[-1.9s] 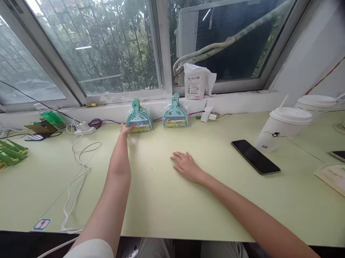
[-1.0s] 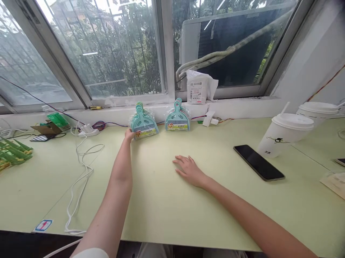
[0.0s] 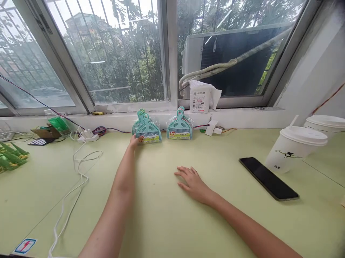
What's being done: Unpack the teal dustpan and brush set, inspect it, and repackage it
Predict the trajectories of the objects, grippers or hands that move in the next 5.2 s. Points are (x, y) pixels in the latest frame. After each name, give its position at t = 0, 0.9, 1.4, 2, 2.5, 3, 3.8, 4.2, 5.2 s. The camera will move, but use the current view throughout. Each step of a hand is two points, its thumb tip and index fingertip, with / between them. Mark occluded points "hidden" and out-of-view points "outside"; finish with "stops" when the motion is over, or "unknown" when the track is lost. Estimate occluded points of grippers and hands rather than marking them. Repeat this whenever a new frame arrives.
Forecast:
teal dustpan: (147, 130) (178, 156) (176, 153) (178, 154) (184, 156) (184, 157) (191, 153) (182, 158) (193, 168)
teal hand brush with blue bristles: (147, 131) (177, 156) (176, 154) (178, 154) (183, 156) (183, 157) (190, 153) (180, 159) (184, 169)
colorful paper label card: (149, 139) (180, 169) (180, 165) (184, 164) (190, 162) (192, 162) (199, 157) (188, 169) (231, 162)
clear plastic bag: (147, 130) (177, 162) (176, 161) (178, 163) (183, 164) (179, 168) (138, 164) (129, 171) (129, 171)
left hand: (144, 136)/(142, 136) (174, 162)/(172, 153) (174, 162)/(171, 152) (177, 166)/(170, 153) (176, 167)/(170, 156) (171, 160)/(172, 160) (131, 156)/(124, 150) (174, 161)/(172, 157) (180, 165)/(181, 157)
right hand: (179, 182)/(174, 175) (191, 172)/(186, 168) (183, 164)/(181, 164) (189, 161)/(189, 162) (198, 158)/(199, 158) (195, 163)/(198, 157) (201, 160)/(205, 155) (191, 168)/(191, 164) (186, 165)/(188, 161)

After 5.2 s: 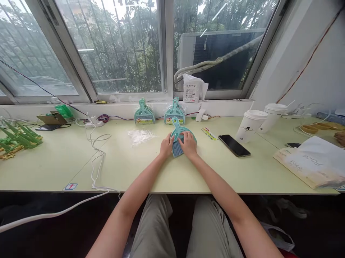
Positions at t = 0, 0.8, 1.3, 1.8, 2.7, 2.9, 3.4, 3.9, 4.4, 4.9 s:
teal dustpan: (184, 139) (190, 138) (179, 140) (167, 135) (172, 146) (172, 146) (181, 146) (191, 148) stops
teal hand brush with blue bristles: (177, 140) (182, 140) (181, 139) (193, 142) (201, 147) (201, 148) (193, 149) stops
left hand: (175, 137)/(175, 133) (176, 136)/(178, 133) (176, 139)/(178, 132) (161, 136)/(159, 132) (162, 140)/(161, 142) (161, 141)/(161, 143) (173, 145)/(172, 148) (175, 147)/(178, 143) stops
right hand: (179, 137)/(180, 135) (184, 135)/(187, 134) (184, 135)/(187, 136) (194, 135)/(196, 136) (195, 143)/(198, 142) (195, 143)/(197, 142) (188, 141)/(189, 141) (184, 145)/(185, 144) stops

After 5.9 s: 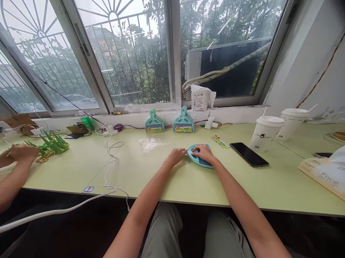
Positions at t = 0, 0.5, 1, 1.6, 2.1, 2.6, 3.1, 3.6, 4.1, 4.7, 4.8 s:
teal dustpan: (201, 156) (201, 156) (201, 157) (200, 156) (198, 157) (197, 156) (197, 155) (195, 158) (198, 148) (175, 140) (174, 140)
teal hand brush with blue bristles: (201, 156) (201, 157) (201, 157) (201, 157) (199, 157) (198, 156) (198, 155) (196, 160) (193, 151) (174, 141) (173, 140)
colorful paper label card: (220, 142) (220, 142) (220, 142) (220, 142) (220, 142) (220, 142) (220, 142) (220, 142) (220, 142) (205, 143) (199, 150)
right hand: (192, 154)/(193, 153) (192, 154)/(192, 153) (192, 154)/(192, 153) (191, 154)/(192, 152) (190, 152)/(192, 152) (190, 151)/(192, 150) (191, 150)/(193, 149) (189, 153)/(191, 152) (193, 143)/(195, 144) (209, 146)/(208, 145) (206, 148)/(203, 147)

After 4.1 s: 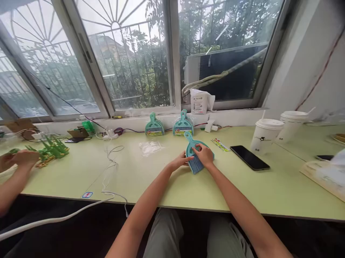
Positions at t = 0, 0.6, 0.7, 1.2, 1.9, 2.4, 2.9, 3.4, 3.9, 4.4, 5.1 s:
teal dustpan: (198, 152) (176, 144) (174, 144) (175, 144) (187, 148) (190, 146) (187, 144) stops
teal hand brush with blue bristles: (194, 156) (175, 145) (173, 144) (175, 145) (186, 150) (188, 148) (187, 145) stops
colorful paper label card: (220, 145) (206, 147) (200, 154) (200, 158) (193, 144) (191, 154) (190, 150) stops
left hand: (192, 154)/(192, 150) (171, 144)/(169, 145) (169, 144)/(168, 145) (171, 146)/(170, 145) (182, 146)/(183, 148) (185, 147)/(185, 147) stops
right hand: (194, 147)/(195, 148) (210, 150)/(209, 149) (207, 152)/(204, 151) (202, 154)/(201, 150) (193, 146)/(194, 137) (186, 153)/(188, 143) (197, 145)/(206, 140) (193, 149)/(194, 147) stops

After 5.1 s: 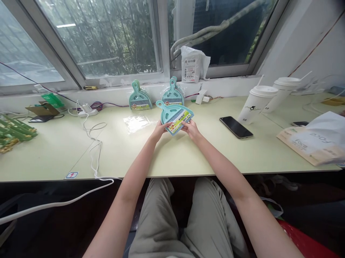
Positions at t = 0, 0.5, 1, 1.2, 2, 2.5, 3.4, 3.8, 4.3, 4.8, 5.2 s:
teal dustpan: (175, 118) (175, 119) (174, 118) (174, 118) (175, 114) (176, 117) (174, 126) (170, 128) (175, 121) (175, 115) (177, 113)
teal hand brush with blue bristles: (175, 118) (174, 119) (173, 118) (174, 118) (175, 114) (175, 117) (173, 126) (170, 128) (174, 120) (175, 115) (176, 114)
colorful paper label card: (180, 123) (179, 124) (178, 123) (178, 123) (181, 120) (181, 121) (180, 127) (176, 129) (178, 123) (180, 121) (182, 119)
clear plastic bag: (137, 123) (137, 123) (137, 123) (137, 123) (137, 123) (143, 127) (144, 121) (149, 116) (163, 110) (164, 109) (167, 109)
left hand: (172, 123)/(170, 119) (172, 123)/(170, 120) (172, 123)/(170, 120) (172, 123)/(170, 119) (163, 116)/(168, 118) (152, 126)/(152, 128) (147, 121)/(148, 124) (153, 121)/(155, 123) (167, 120)/(169, 117) (167, 117)/(170, 117) (174, 122)/(177, 120)
right hand: (181, 122)/(183, 119) (179, 122)/(183, 119) (179, 122)/(182, 119) (180, 122)/(182, 119) (181, 120)/(183, 118) (181, 121)/(183, 119) (181, 127)/(181, 124) (177, 128)/(176, 125) (179, 123)/(181, 121) (181, 121)/(183, 119) (182, 120)/(184, 118)

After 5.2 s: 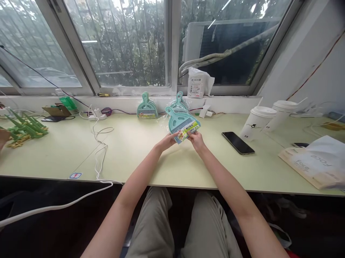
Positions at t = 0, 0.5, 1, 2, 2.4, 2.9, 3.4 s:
teal dustpan: (182, 124) (183, 123) (187, 120) (187, 122) (180, 126) (176, 129) (181, 132)
teal hand brush with blue bristles: (181, 125) (182, 124) (186, 121) (186, 123) (179, 127) (176, 129) (180, 132)
colorful paper label card: (187, 130) (186, 130) (190, 128) (189, 129) (183, 133) (178, 133) (182, 138)
clear plastic bag: (174, 120) (178, 119) (181, 119) (184, 122) (179, 128) (175, 130) (181, 133)
left hand: (179, 132)/(182, 130) (183, 135)/(177, 125) (182, 132)/(184, 129) (184, 135)/(188, 135) (175, 133)/(176, 130) (170, 134)/(171, 133) (177, 138)/(177, 134)
right hand: (186, 131)/(188, 130) (186, 131)/(189, 130) (189, 130)/(191, 128) (192, 130)/(195, 126) (187, 130)/(188, 130) (189, 131)/(188, 131) (191, 134)/(194, 128)

